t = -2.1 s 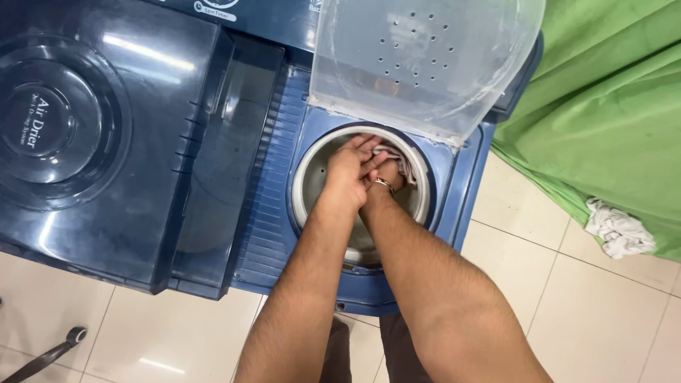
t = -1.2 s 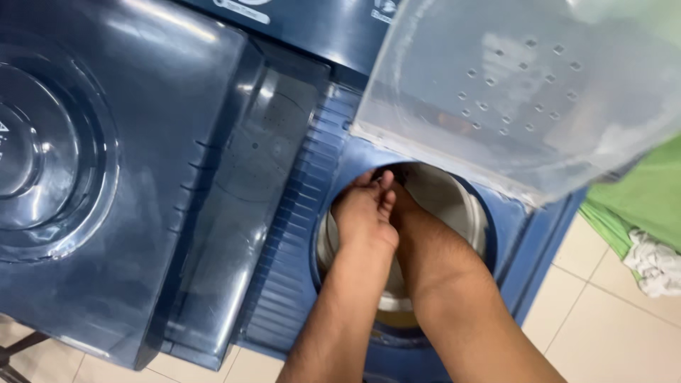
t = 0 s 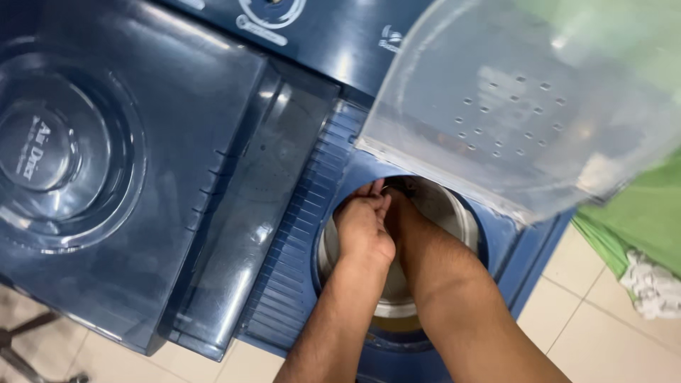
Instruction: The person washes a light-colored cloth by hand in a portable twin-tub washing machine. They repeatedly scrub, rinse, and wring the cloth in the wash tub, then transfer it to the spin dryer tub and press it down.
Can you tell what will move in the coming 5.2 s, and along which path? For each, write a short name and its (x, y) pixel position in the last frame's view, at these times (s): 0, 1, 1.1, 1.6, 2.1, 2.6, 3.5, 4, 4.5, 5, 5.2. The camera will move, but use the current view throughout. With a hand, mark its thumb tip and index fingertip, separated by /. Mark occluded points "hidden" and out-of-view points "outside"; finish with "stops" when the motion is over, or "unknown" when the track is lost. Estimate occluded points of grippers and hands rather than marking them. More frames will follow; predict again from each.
light pink cloth: hidden (400, 199) (394, 187) hidden hidden hidden hidden hidden hidden hidden hidden
left hand: (379, 202)/(367, 179) (349, 245)/(319, 229) (351, 250)/(318, 229) (358, 230)/(324, 202) (360, 232)/(320, 200) (364, 239)/(324, 200) (347, 234)/(315, 207) (349, 225)/(320, 200) (371, 282)/(364, 232) (382, 301)/(378, 296) (376, 315)/(368, 290)
right hand: (366, 167)/(362, 162) (401, 213)/(410, 195) (397, 191)/(399, 175) (351, 159)/(346, 151) (347, 167)/(341, 161) (359, 194)/(354, 186) (340, 165)/(337, 164) (336, 165)/(334, 166) (367, 249)/(364, 238) (393, 272)/(387, 241) (388, 259)/(392, 234)

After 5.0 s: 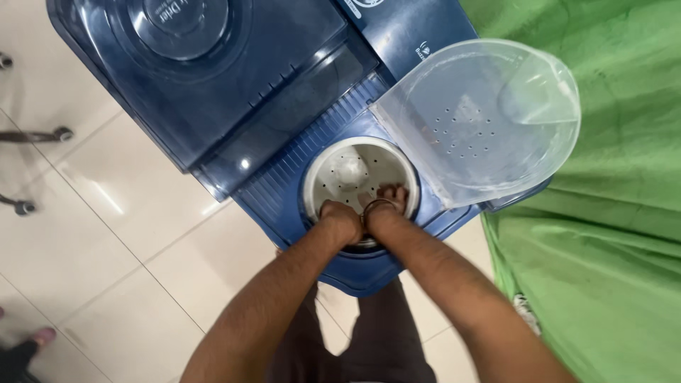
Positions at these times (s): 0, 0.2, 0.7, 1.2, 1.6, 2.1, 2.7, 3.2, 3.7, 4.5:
light pink cloth: hidden hidden hidden hidden hidden (393, 169) (405, 181) (424, 225) (461, 277) (394, 295)
left hand: (349, 236)/(347, 233) (342, 242)/(341, 226) (379, 180)/(392, 162) (378, 170)/(370, 158) (381, 180)/(375, 174) (381, 169)/(381, 163) (390, 169)/(391, 170) (412, 245)/(397, 198) (428, 300)/(456, 271) (349, 314)/(360, 296)
right hand: (364, 221)/(368, 200) (362, 215)/(371, 200) (394, 160)/(386, 160) (395, 167)/(392, 168) (395, 160)/(394, 161) (405, 166)/(407, 165) (409, 188)/(417, 184) (410, 257)/(416, 242) (438, 309)/(449, 283) (350, 318)/(379, 285)

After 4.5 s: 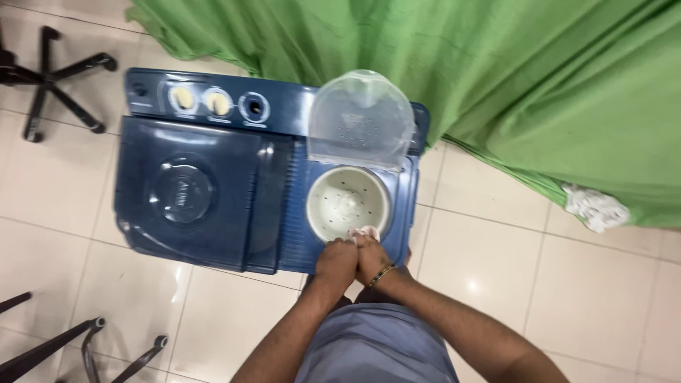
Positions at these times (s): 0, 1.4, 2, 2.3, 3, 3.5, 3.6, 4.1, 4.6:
light pink cloth: (362, 234) (331, 221) (374, 169) (388, 180) (423, 152) (416, 156) (417, 157) (417, 169) (380, 260)
left hand: (348, 264)/(348, 250) (318, 253)/(321, 238) (387, 202)/(378, 184) (405, 216)/(395, 202) (424, 193)/(410, 162) (421, 195)/(414, 153) (420, 194)/(415, 155) (422, 203)/(410, 174) (385, 292)/(376, 275)
right hand: (347, 263)/(347, 235) (324, 241)/(325, 223) (393, 194)/(381, 180) (415, 208)/(403, 197) (429, 182)/(417, 155) (421, 178)/(415, 158) (421, 179)/(415, 162) (419, 191)/(415, 181) (386, 284)/(379, 267)

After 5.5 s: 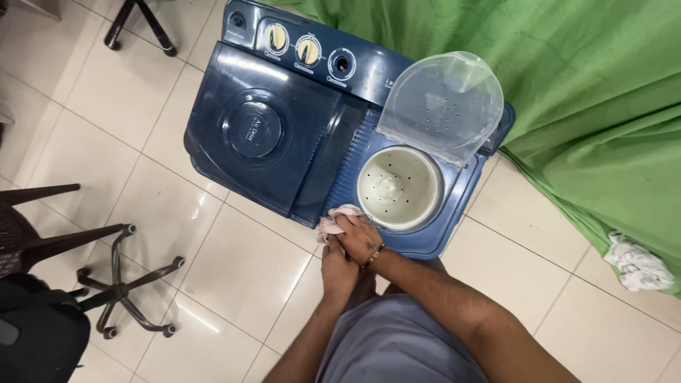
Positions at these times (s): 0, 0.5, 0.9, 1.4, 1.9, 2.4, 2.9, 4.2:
light pink cloth: (336, 220) (335, 180) (358, 135) (359, 157) (365, 152) (379, 136) (367, 164) (410, 218)
left hand: (352, 252)/(332, 232) (361, 210)/(350, 200) (382, 160)/(369, 145) (371, 186)/(350, 165) (374, 174)/(361, 157) (383, 153)/(370, 140) (374, 189)/(347, 157) (438, 241)/(412, 215)
right hand: (336, 243)/(328, 228) (345, 201)/(336, 189) (373, 149)/(362, 139) (366, 160)/(366, 153) (364, 172)/(364, 158) (381, 145)/(369, 151) (361, 183)/(354, 179) (433, 233)/(422, 224)

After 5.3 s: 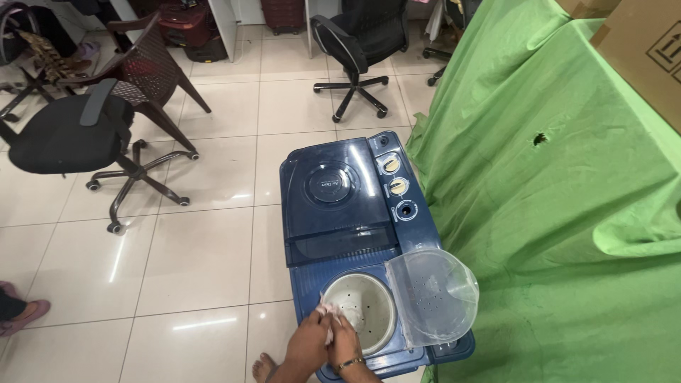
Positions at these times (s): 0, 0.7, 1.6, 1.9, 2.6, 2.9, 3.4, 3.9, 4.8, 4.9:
light pink cloth: (328, 315) (347, 333) (342, 327) (344, 333) (350, 330) (340, 324) (348, 335) (355, 328) (311, 280) (311, 292)
left hand: (323, 342)/(327, 317) (339, 356)/(344, 343) (339, 347)/(339, 337) (332, 352)/(335, 341) (344, 356)/(347, 338) (335, 345)/(335, 336) (340, 353)/(341, 340) (345, 347)/(347, 336) (305, 311)/(306, 282) (305, 322)/(307, 294)
right hand: (330, 339)/(329, 315) (345, 346)/(345, 340) (342, 343)/(341, 333) (347, 343)/(344, 333) (354, 347)/(353, 336) (340, 340)/(338, 318) (353, 354)/(348, 337) (352, 353)/(349, 328) (310, 321)/(309, 304) (310, 331)/(310, 315)

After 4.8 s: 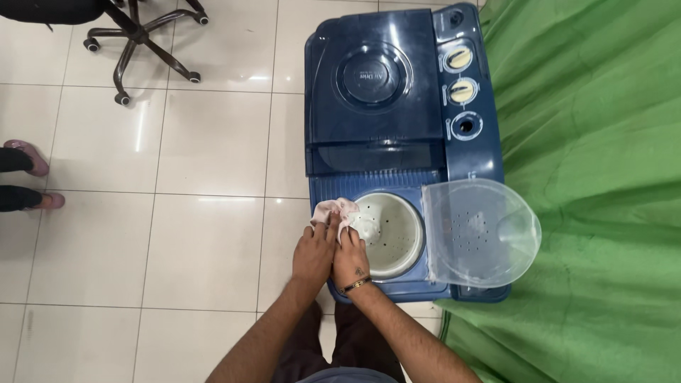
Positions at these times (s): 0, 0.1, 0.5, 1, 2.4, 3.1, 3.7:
light pink cloth: (335, 212) (334, 224) (331, 250) (337, 262) (358, 275) (369, 272) (383, 275)
left hand: (326, 245)/(330, 214) (326, 257)/(329, 228) (326, 288)/(328, 265) (336, 302)/(332, 271) (358, 306)/(357, 285) (373, 308)/(371, 290) (377, 309)/(379, 289)
right hand: (330, 254)/(330, 236) (330, 264)/(330, 247) (335, 295)/(335, 282) (341, 296)/(341, 274) (367, 294)/(363, 285) (377, 292)/(371, 267) (386, 291)/(383, 275)

